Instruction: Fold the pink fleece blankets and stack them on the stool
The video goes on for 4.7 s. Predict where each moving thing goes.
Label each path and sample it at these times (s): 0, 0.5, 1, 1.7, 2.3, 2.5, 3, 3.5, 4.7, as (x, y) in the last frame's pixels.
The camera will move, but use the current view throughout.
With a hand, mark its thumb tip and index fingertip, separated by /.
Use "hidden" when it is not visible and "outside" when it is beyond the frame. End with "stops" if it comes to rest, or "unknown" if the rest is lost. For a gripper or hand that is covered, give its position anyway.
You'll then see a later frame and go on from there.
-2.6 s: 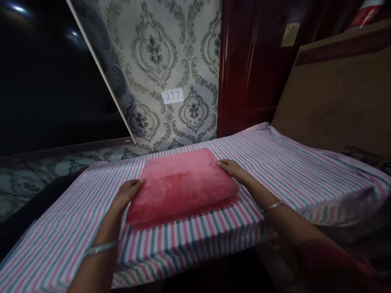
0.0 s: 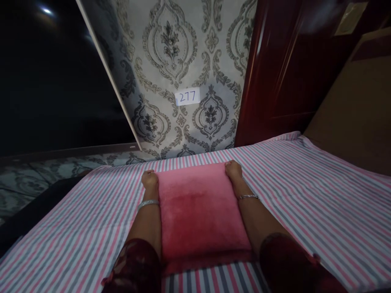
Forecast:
right hand: (227, 163)/(226, 164) (227, 163)/(225, 164) (227, 167)/(232, 162) (233, 176)/(234, 172) (247, 201)/(243, 196) (252, 211)/(249, 196) (259, 214)/(254, 200) (265, 230)/(264, 208) (235, 176)/(232, 168)

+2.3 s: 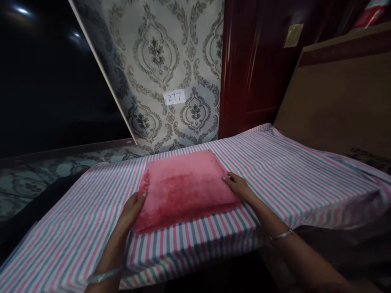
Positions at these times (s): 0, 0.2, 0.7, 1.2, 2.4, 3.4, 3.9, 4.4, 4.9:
left hand: (148, 191)/(146, 197) (146, 202)/(144, 206) (142, 207)/(140, 207) unknown
right hand: (223, 177)/(222, 175) (225, 182)/(225, 174) (230, 183)/(229, 176) (232, 191)/(234, 179) (215, 160)/(214, 155) (209, 154)/(208, 157) (209, 153)/(205, 149) (209, 153)/(207, 152) (207, 149)/(206, 148)

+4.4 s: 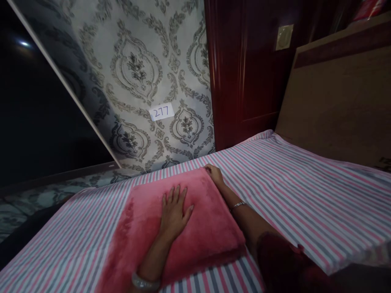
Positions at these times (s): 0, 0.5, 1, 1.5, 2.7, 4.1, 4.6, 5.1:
folded pink fleece blanket: (174, 221) (174, 221) (180, 222) (180, 221) (183, 221) (179, 223) (178, 223) (174, 221)
left hand: (188, 206)/(186, 189) (189, 206)/(186, 189) (193, 208)/(188, 191) (195, 210)/(188, 192) (152, 193)/(149, 191) (140, 190)/(135, 190) (138, 192)/(133, 192) (133, 218)/(130, 217)
right hand: (205, 171)/(202, 170) (203, 167)/(202, 164) (204, 176)/(202, 170) (188, 173)/(187, 165) (193, 183)/(193, 178) stops

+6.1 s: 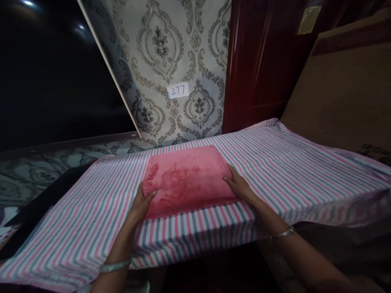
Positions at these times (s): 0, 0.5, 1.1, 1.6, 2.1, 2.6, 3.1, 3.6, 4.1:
left hand: (157, 188)/(150, 180) (154, 196)/(146, 190) (145, 197)/(133, 190) (181, 191)/(173, 176) (182, 194)/(173, 178) (182, 194)/(173, 178) (182, 194)/(173, 177) (184, 192)/(173, 176) (162, 215)/(163, 195)
right hand: (223, 176)/(224, 163) (230, 183)/(228, 176) (234, 184)/(233, 173) (203, 187)/(203, 172) (206, 188)/(203, 174) (183, 164)/(181, 159) (193, 150)/(191, 150) (200, 175)/(199, 164) (228, 202)/(221, 182)

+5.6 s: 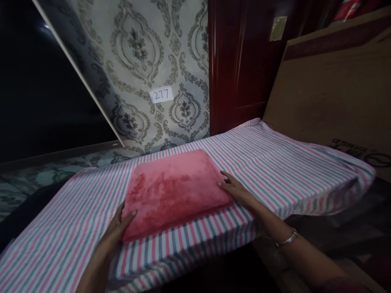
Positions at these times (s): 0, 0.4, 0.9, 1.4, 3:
folded pink fleece blanket: (173, 190) (174, 190) (173, 201) (171, 205) (160, 210)
left hand: (136, 207)/(127, 200) (136, 209)/(133, 199) (130, 221)/(128, 210) (188, 240)/(186, 215) (124, 150)/(129, 145)
right hand: (218, 182)/(218, 172) (215, 181)/(212, 174) (220, 194)/(215, 186) (221, 194)/(216, 189) (227, 169)/(218, 165)

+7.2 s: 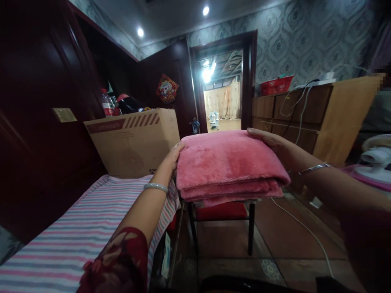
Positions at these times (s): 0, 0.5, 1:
left hand: (188, 142)/(189, 143) (192, 145)/(190, 143) (179, 150)/(174, 146)

